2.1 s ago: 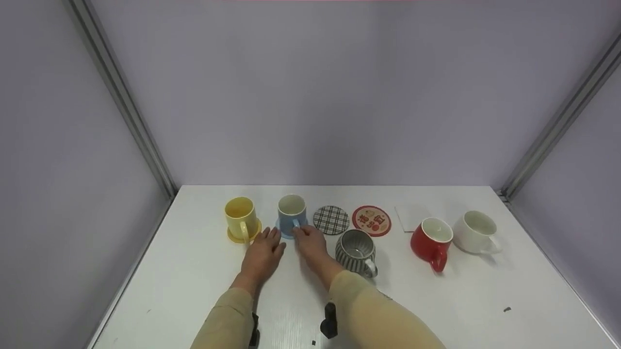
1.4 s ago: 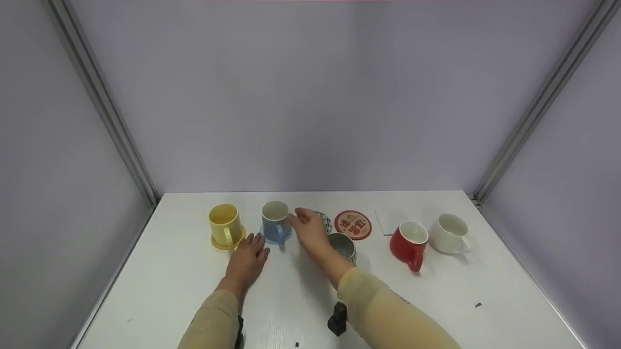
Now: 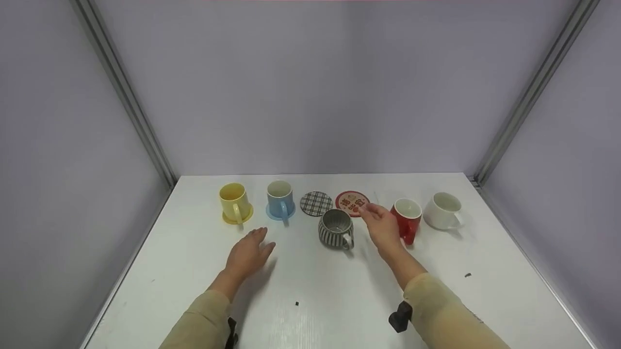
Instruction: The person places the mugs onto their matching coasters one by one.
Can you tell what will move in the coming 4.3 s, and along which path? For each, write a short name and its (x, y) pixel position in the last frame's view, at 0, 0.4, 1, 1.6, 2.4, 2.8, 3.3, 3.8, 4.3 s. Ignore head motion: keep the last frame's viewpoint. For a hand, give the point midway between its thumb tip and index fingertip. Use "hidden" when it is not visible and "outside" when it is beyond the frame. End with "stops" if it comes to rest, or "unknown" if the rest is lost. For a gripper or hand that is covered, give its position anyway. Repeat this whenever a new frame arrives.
grey striped mug: (336, 229) (336, 229) (336, 229) (336, 228) (335, 228) (335, 228) (340, 230) (348, 229) (353, 221)
left hand: (268, 237) (273, 240) (276, 244) (282, 246) (284, 247) (290, 246) (298, 244) (309, 240) (313, 233)
right hand: (362, 206) (360, 222) (354, 238) (350, 241) (344, 242) (345, 242) (352, 243) (361, 241) (366, 234)

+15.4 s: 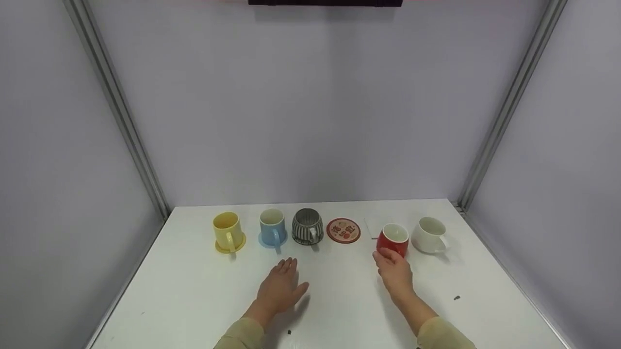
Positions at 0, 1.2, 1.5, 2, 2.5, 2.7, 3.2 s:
left hand: (299, 272) (306, 274) (307, 274) (309, 273) (317, 271) (323, 269) (343, 258)
right hand: (377, 251) (407, 257) (406, 257) (397, 255) stops

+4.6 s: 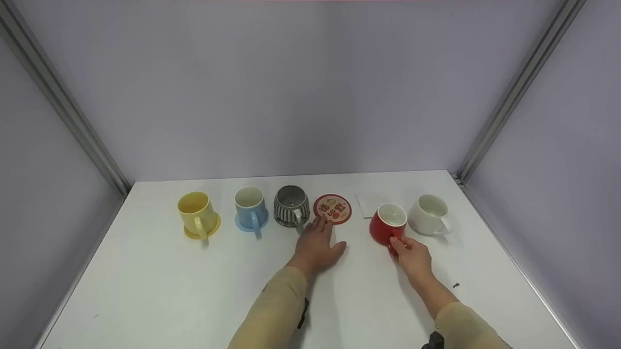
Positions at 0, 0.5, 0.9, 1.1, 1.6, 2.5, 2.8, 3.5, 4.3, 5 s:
red mug: (388, 224) (388, 224) (388, 224) (388, 224) (387, 224) (381, 206) (377, 201) (361, 197) (346, 197) (336, 198)
right hand: (390, 240) (390, 240) (390, 240) (391, 241) (392, 239) (386, 220) (381, 214) (365, 209) (350, 206) (340, 206)

